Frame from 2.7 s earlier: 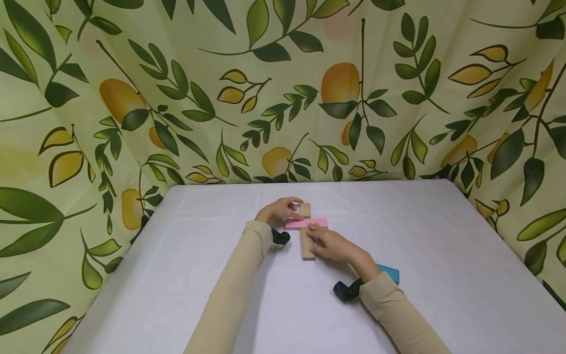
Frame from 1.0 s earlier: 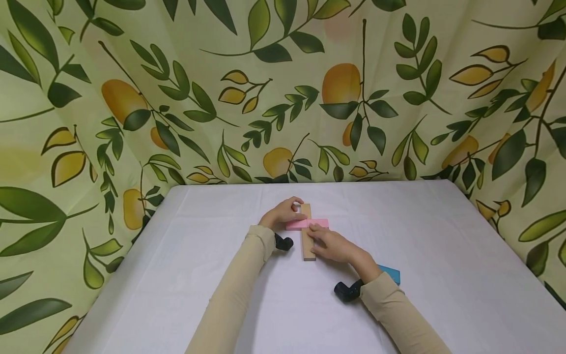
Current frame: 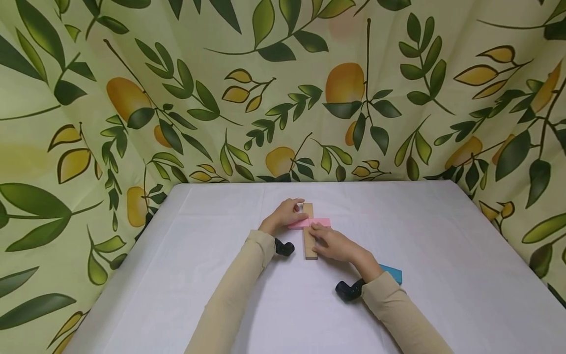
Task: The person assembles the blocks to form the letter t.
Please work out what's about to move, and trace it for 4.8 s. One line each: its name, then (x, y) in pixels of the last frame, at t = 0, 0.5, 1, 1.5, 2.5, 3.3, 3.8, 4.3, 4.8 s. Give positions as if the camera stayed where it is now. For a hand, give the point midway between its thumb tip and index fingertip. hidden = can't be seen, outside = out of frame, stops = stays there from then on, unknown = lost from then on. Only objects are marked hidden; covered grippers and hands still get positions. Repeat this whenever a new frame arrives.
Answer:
left hand: (311, 209) (309, 214) (309, 226) (312, 247) (312, 245) (314, 246) (315, 243) stops
right hand: (314, 242) (315, 241) (319, 241) (330, 247) (362, 252) (366, 259) (365, 257) (360, 259) (356, 261)

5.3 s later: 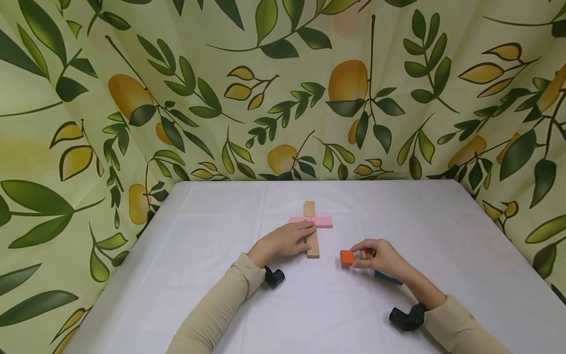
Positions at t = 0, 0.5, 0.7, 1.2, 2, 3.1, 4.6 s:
orange square block: (347, 258) (345, 259) (344, 260) (340, 261) (333, 263) (323, 264) (320, 264)
right hand: (355, 262) (354, 264) (352, 265) (348, 268) (341, 268) (330, 270) (328, 274)

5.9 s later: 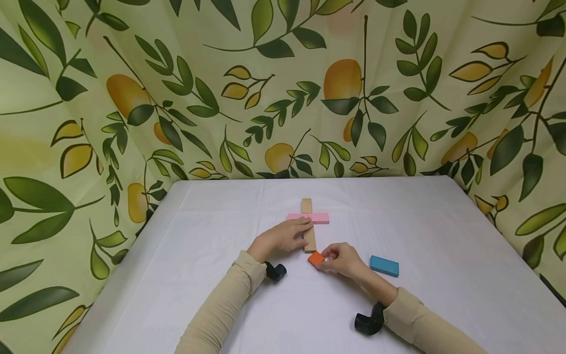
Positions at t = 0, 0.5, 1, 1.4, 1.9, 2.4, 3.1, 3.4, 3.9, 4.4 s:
right hand: (323, 265) (322, 266) (327, 264) (335, 264) (346, 268) (366, 264) (384, 262) (388, 263) (392, 266) (393, 270)

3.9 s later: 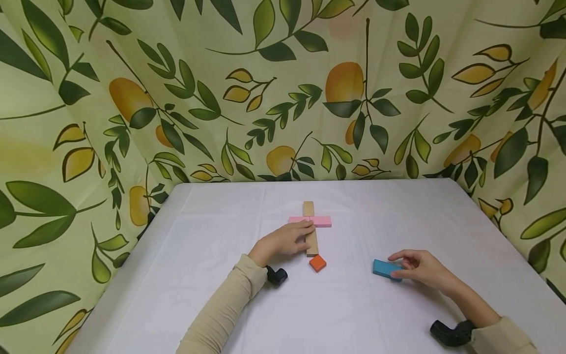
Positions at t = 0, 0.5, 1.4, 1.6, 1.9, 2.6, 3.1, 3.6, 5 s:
blue rectangular block: (387, 269) (387, 269) (386, 269) (384, 268) (380, 266) (371, 263) (365, 263) (358, 263) (344, 266)
right hand: (395, 270) (396, 274) (395, 275) (393, 273) (389, 271) (380, 268) (373, 267) (366, 267) (353, 269)

